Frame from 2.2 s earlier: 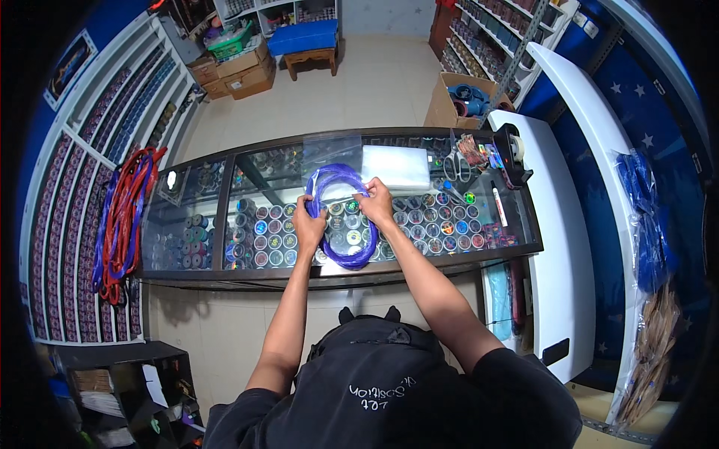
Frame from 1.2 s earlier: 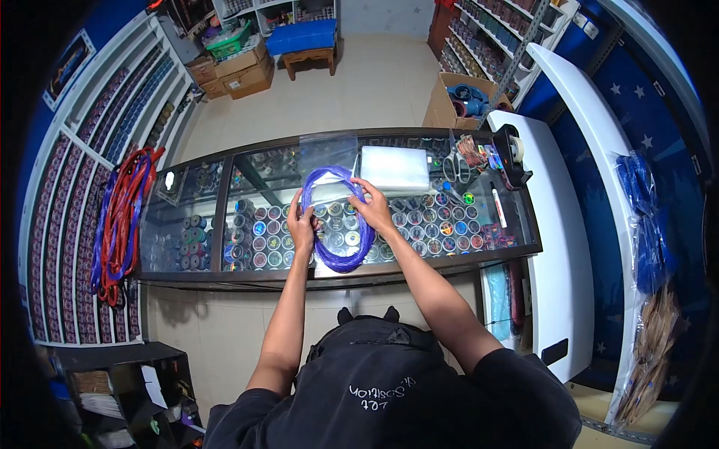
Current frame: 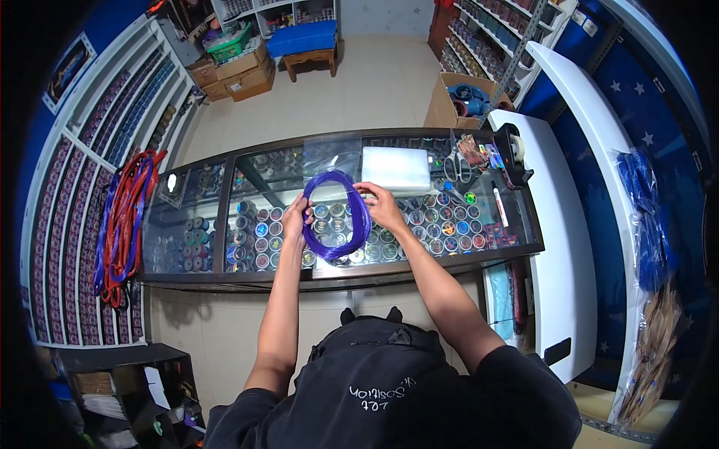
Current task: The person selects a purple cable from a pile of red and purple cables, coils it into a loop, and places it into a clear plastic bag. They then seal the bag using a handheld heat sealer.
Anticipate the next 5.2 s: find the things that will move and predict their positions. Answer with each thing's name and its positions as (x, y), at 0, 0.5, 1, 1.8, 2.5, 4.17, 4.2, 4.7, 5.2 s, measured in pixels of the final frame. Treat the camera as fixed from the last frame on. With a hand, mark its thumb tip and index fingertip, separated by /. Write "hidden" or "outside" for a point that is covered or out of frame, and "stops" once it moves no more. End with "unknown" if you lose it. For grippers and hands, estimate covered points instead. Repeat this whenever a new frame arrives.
coiled purple cable: (337, 216) (336, 216) (330, 209) (319, 123) (332, 97) (334, 123) (334, 123) (336, 127) (338, 131)
clear plastic bag: (335, 182) (334, 182) (333, 181) (323, 158) (331, 144) (335, 150) stops
left hand: (305, 199)/(304, 192) (304, 196)/(307, 191) (298, 192)/(299, 182) (290, 166)/(290, 164) (299, 122)/(306, 119) (298, 104)/(297, 92) (298, 104)/(296, 90) (301, 102)/(295, 82) (304, 104)/(297, 80)
right hand: (357, 205)/(353, 188) (356, 201)/(345, 180) (347, 190)/(343, 177) (349, 149)/(352, 139) (358, 120)/(366, 112) (374, 103)/(369, 95) stops

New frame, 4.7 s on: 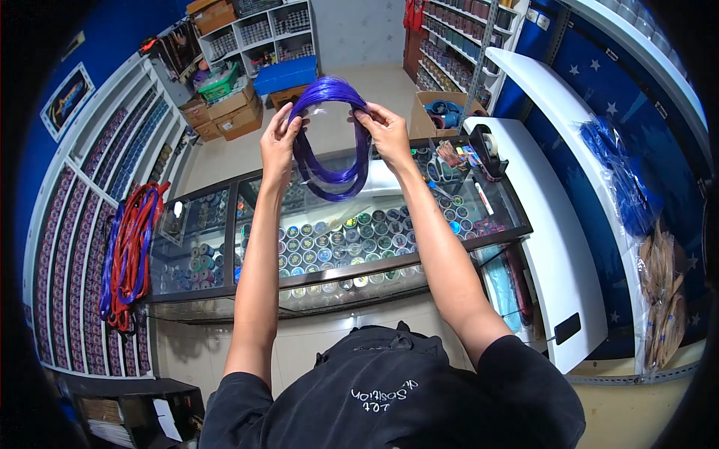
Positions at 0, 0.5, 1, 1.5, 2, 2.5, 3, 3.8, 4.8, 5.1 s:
coiled purple cable: (329, 138) (331, 141) (332, 146) (335, 157) (335, 176) (343, 173) (347, 174) (344, 172) (346, 163) (347, 164)
clear plastic bag: (330, 155) (331, 155) (332, 156) (335, 161) (335, 165) (340, 158) (344, 158) (342, 156) (344, 148) (344, 149)
left hand: (299, 118)/(292, 104) (302, 119)/(294, 102) (305, 120)/(295, 101) (306, 122)/(301, 106) (299, 117)/(306, 112) (295, 109)/(301, 108) (294, 108)/(300, 108) (289, 109)/(302, 114) (288, 103)/(299, 106) (290, 106)/(299, 109)
right hand: (359, 115)/(355, 106) (358, 118)/(353, 108) (357, 119)/(354, 108) (357, 124)/(356, 114) (364, 114)/(359, 113) (369, 99)/(365, 99) (371, 101)/(367, 102) (376, 98)/(372, 100) (374, 98)/(368, 99) (370, 98)/(365, 100)

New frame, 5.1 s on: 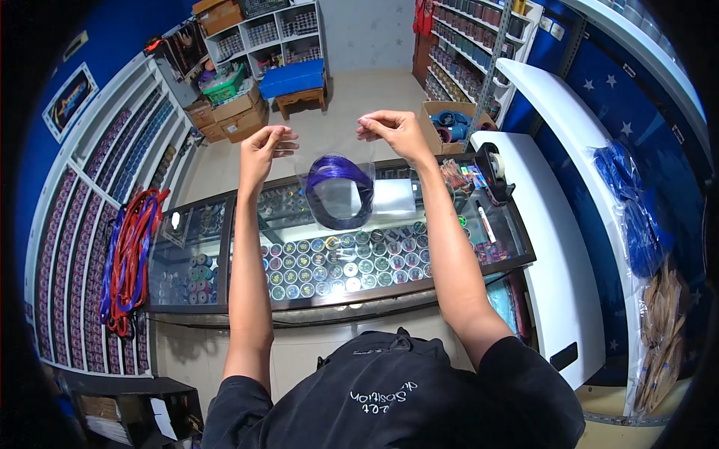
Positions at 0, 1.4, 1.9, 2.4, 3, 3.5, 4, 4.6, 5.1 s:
coiled purple cable: (339, 192) (332, 222) (332, 226) (331, 224) (337, 237) (335, 240) (331, 254) stops
clear plastic bag: (337, 176) (328, 207) (328, 214) (327, 214) (332, 225) (331, 230) (328, 243) stops
left hand: (279, 128)/(290, 130) (261, 156)/(267, 152) (269, 165)/(274, 166) (278, 165)/(283, 166) (288, 184)/(287, 188) (308, 220)/(296, 214) (305, 235)/(291, 227) stops
right hand: (366, 121)/(360, 122) (360, 124)/(351, 125) (338, 137)/(335, 138) (331, 144)/(329, 147) (331, 166)/(333, 163) (331, 198)/(338, 187) (331, 211)/(337, 198) (363, 229)/(360, 206) (375, 218)/(366, 199)

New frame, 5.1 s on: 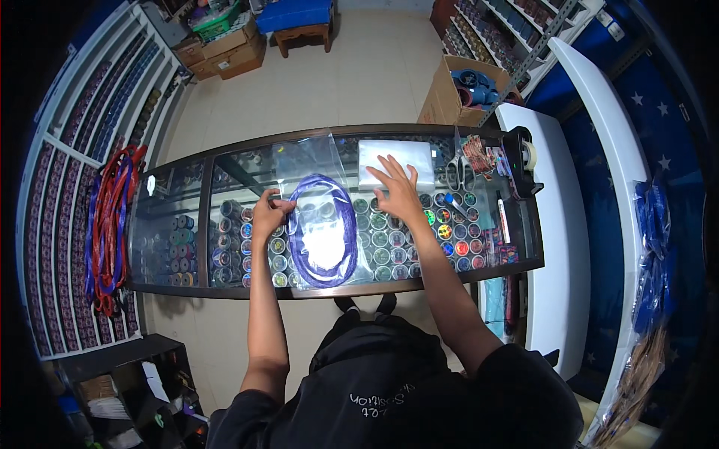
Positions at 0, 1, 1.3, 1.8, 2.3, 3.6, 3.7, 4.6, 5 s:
clear plastic bag: (319, 216) (334, 218) stops
stack of clear plastic bags: (397, 165) (409, 154) stops
left hand: (292, 204)/(280, 192) (294, 163)/(290, 164) (293, 158)/(293, 152) (285, 154)/(289, 150) (285, 151)/(288, 153) (296, 150)/(301, 146) (304, 149)/(306, 146) (310, 146)/(312, 142) (309, 145)/(309, 141)
right hand: (379, 193)/(370, 170) (342, 143)/(352, 131) (338, 145)/(338, 139) (347, 136)/(341, 133) (343, 136)/(341, 134) (344, 137)/(341, 131) (345, 136)/(341, 131) (345, 137)/(342, 131) (370, 127)/(372, 113)

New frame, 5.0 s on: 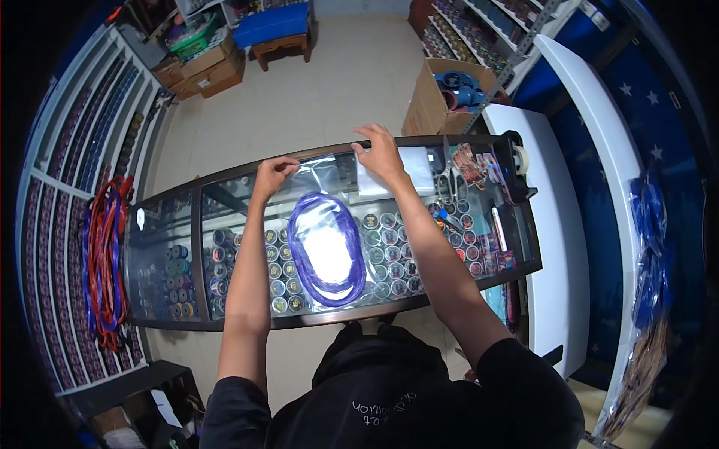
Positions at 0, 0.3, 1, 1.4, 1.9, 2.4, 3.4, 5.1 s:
strip of clear tape: hidden hidden hidden hidden (520, 176) (528, 168) (525, 179) (522, 192)
right hand: (357, 146)/(358, 131) (395, 141)/(400, 123) (486, 159)/(494, 144) (521, 177)/(530, 169) (523, 179)/(525, 181) (529, 172)/(532, 177) (529, 177)/(529, 178) (526, 192)/(525, 190)

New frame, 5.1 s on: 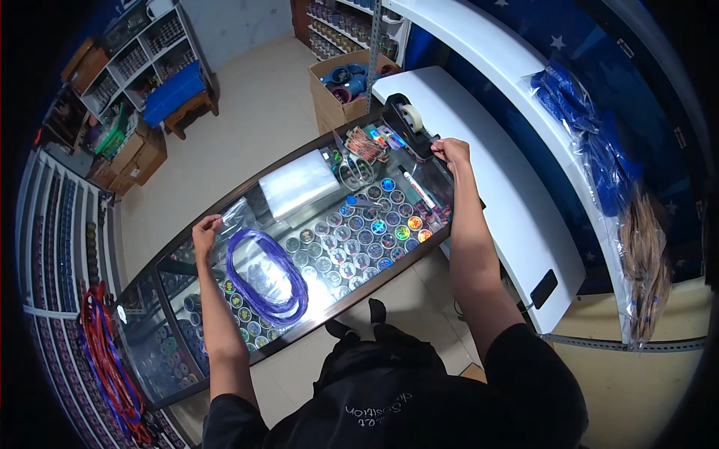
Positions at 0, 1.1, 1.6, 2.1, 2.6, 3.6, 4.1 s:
strip of clear tape: (433, 145) (383, 148) (289, 167) (229, 203) (233, 211) (237, 195) (224, 209)
right hand: (436, 143)/(435, 141) (391, 147)/(390, 145) (289, 169)/(288, 165) (232, 201)/(230, 200) (235, 207)/(233, 205) (236, 190)/(235, 188) (222, 201)/(221, 201)

